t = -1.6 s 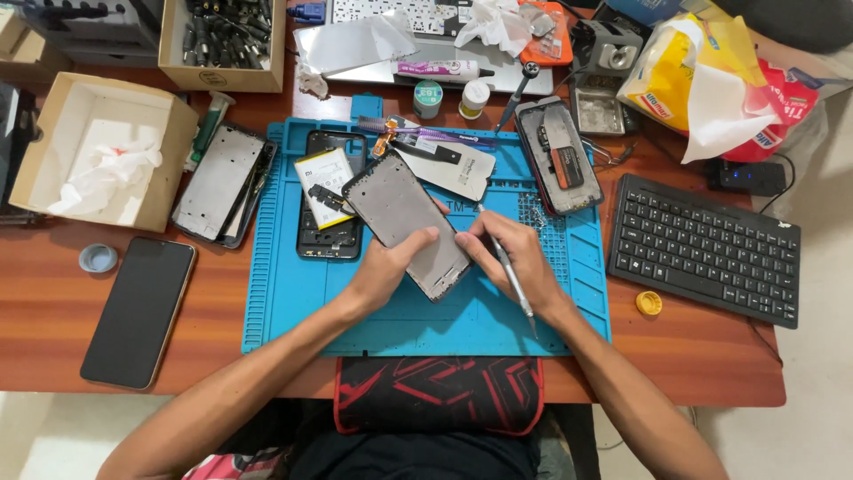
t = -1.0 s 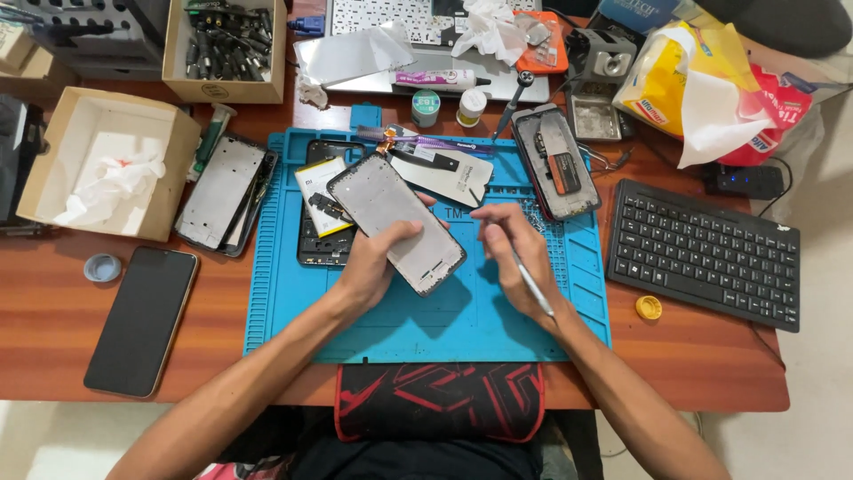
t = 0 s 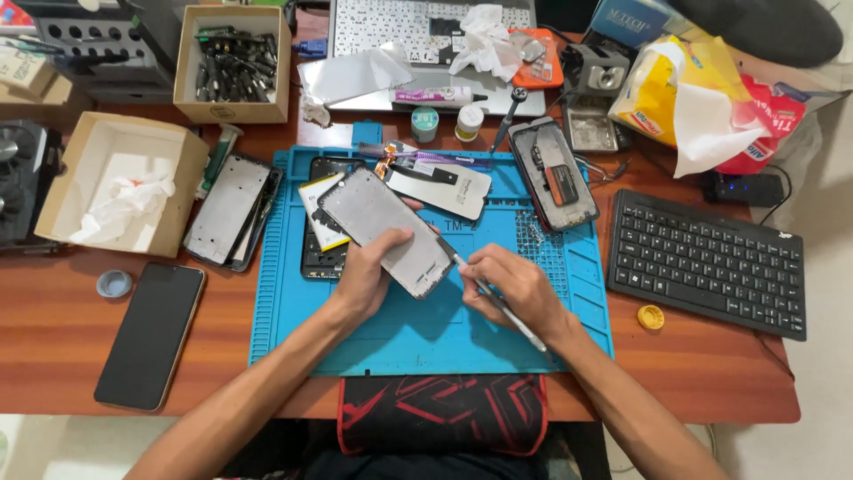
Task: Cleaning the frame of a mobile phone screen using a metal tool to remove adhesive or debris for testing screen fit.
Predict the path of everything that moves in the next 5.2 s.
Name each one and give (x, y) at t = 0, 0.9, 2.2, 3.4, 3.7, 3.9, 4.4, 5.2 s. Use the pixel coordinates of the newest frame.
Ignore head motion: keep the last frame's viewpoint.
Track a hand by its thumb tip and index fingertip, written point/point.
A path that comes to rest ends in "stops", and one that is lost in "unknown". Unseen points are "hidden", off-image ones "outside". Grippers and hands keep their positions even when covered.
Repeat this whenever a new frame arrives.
left hand: (416, 232)/(420, 204) (437, 240)/(429, 221) (433, 238)/(426, 221) (419, 235)/(420, 214) (416, 234)/(417, 209) (416, 233)/(415, 211) (418, 225)/(411, 207) (427, 234)/(422, 214)

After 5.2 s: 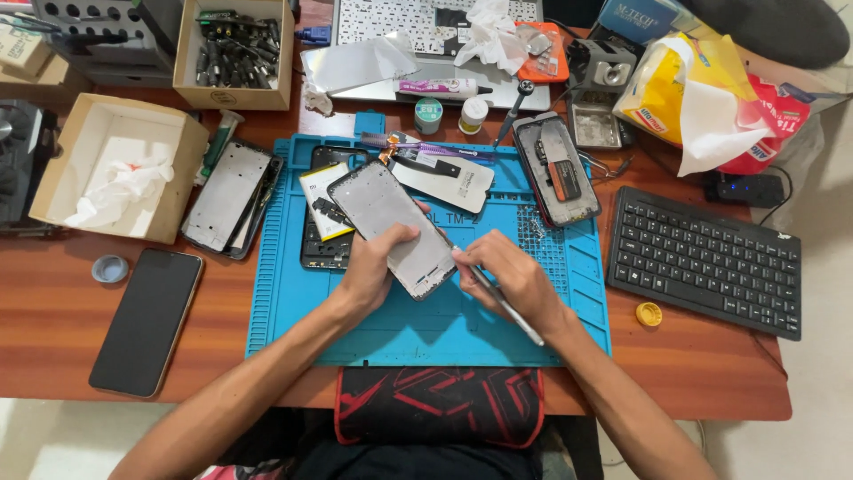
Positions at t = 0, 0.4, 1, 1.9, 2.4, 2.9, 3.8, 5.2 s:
left hand: (430, 226)/(425, 207) (427, 226)/(423, 203) (429, 224)/(419, 210) (428, 228)/(423, 207) (425, 229)/(418, 211) (424, 233)/(424, 207) (431, 234)/(431, 215) (404, 204)/(406, 191)

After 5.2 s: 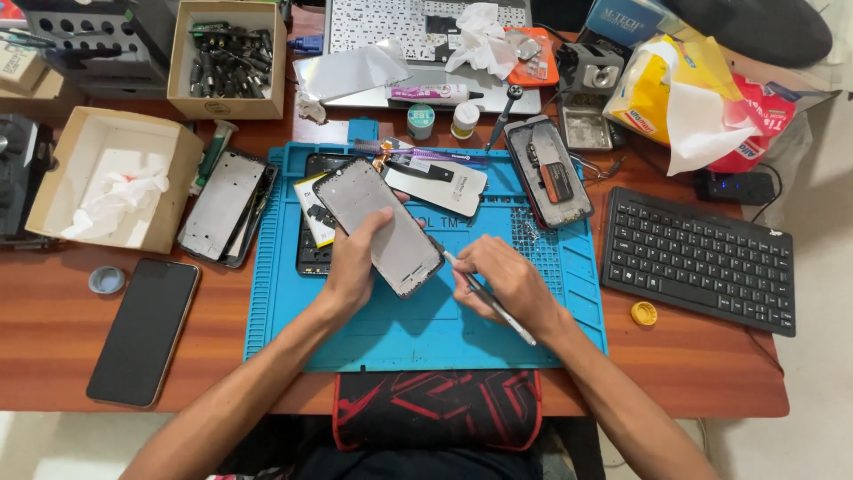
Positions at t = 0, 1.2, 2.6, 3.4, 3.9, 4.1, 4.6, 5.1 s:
gray phone screen frame: (378, 228) (396, 238) (396, 243) (399, 245) (392, 238) (391, 236) (406, 252) (397, 243)
left hand: (398, 207)/(399, 194) (418, 220)/(411, 210) (425, 222)/(412, 210) (421, 225)/(412, 214) (414, 219)/(409, 207) (411, 220)/(410, 203) (426, 235)/(423, 224) (417, 226)/(414, 211)

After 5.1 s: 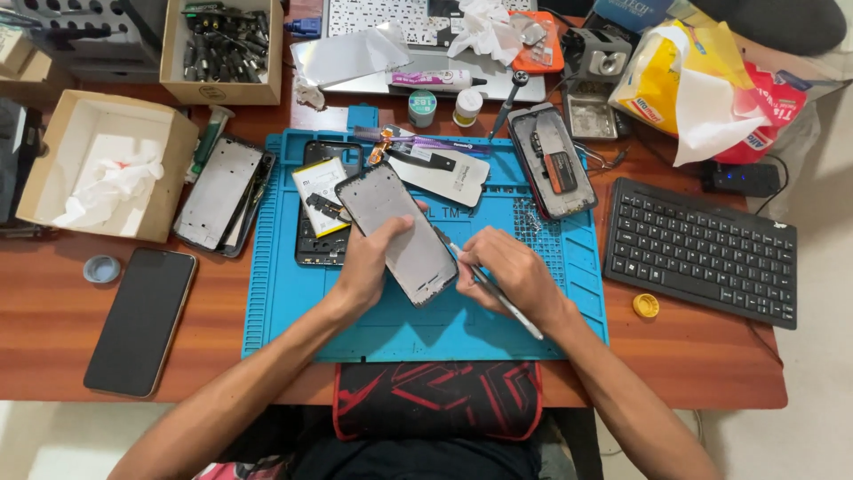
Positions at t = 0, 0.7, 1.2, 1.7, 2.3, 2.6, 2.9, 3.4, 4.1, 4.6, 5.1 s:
gray phone screen frame: (397, 233) (403, 239) (409, 243) (414, 251) (416, 250) (417, 250) (415, 249) (416, 251) (420, 254) stops
metal scraper knife: (490, 287) (482, 271) (479, 269) (476, 273) (478, 273) (479, 275) (480, 275) (481, 279) (483, 279) (478, 277) (478, 274)
left hand: (417, 216)/(414, 201) (427, 217)/(418, 208) (427, 223)/(416, 211) (435, 236)/(426, 220) (433, 236)/(425, 219) (433, 235)/(424, 218) (429, 235)/(421, 216) (430, 235)/(422, 215) (438, 240)/(431, 225) (436, 241)/(426, 219) (438, 240)/(429, 216)
right hand: (455, 262)/(466, 265) (450, 254)/(459, 253) (446, 254)/(458, 253) (445, 249)/(451, 249) (447, 249)/(451, 248) (450, 252)/(455, 253) (451, 251)/(457, 255) (454, 253)/(461, 257) (452, 249)/(458, 253) (451, 251)/(457, 255) (445, 247)/(452, 245)

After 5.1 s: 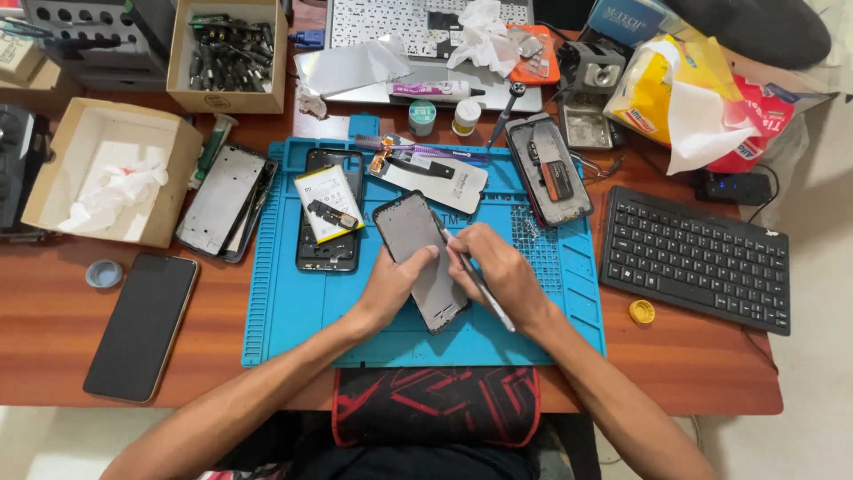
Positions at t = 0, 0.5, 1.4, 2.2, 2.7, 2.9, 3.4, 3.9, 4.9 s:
gray phone screen frame: (420, 261) (414, 257) (402, 248) (436, 277) (436, 279) (436, 279) (441, 282) (430, 294) (428, 298)
metal scraper knife: (477, 279) (480, 288) (483, 298) (498, 258) (493, 252) (494, 252) (496, 254) (518, 252) (507, 250)
left hand: (438, 245)/(429, 222) (431, 242)/(422, 224) (421, 230)/(421, 212) (457, 268)/(456, 249) (457, 271)/(466, 252) (451, 269)/(458, 250) (451, 273)/(460, 249) (460, 270)/(465, 246) (457, 272)/(467, 252)
right hand: (444, 252)/(451, 250) (453, 261)/(459, 266) (456, 267)/(463, 274) (458, 237)/(464, 257) (461, 233)/(461, 252) (463, 237)/(464, 249) (464, 252)/(465, 252) (490, 217)/(481, 241) (473, 230)/(469, 235)

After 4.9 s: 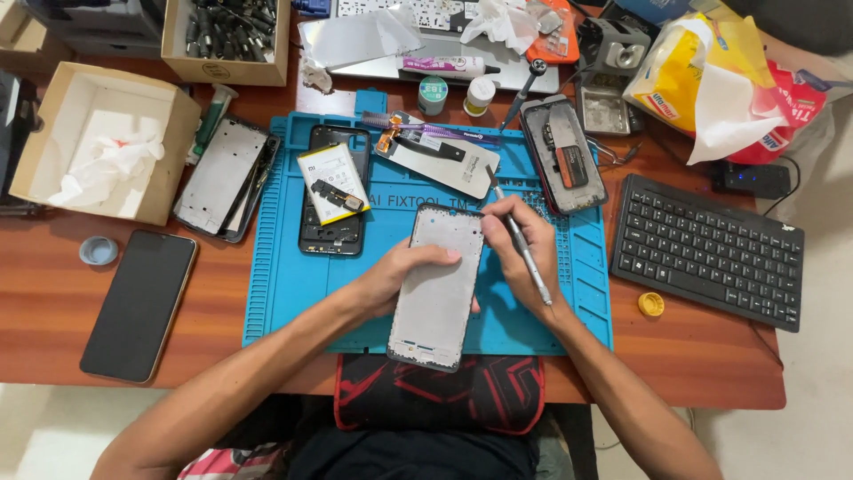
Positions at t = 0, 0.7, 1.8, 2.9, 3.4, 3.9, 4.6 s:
gray phone screen frame: (436, 287) (437, 277) (420, 263) (420, 263) (421, 264) (414, 268) (414, 271)
metal scraper knife: (520, 239) (521, 244) (493, 271) (493, 265) (492, 264) (512, 254) (522, 252)
left hand: (469, 261)/(477, 239) (461, 257)/(482, 214) (442, 225)/(437, 210) (442, 226)/(440, 209) (445, 226)/(441, 211) (448, 231)/(441, 217) (442, 235)/(450, 224)
right hand: (485, 217)/(480, 221) (488, 205)/(480, 228) (462, 243)/(468, 237) (470, 235)/(469, 231) (469, 236)/(470, 233) (478, 231)/(478, 228) (486, 232)/(485, 227)

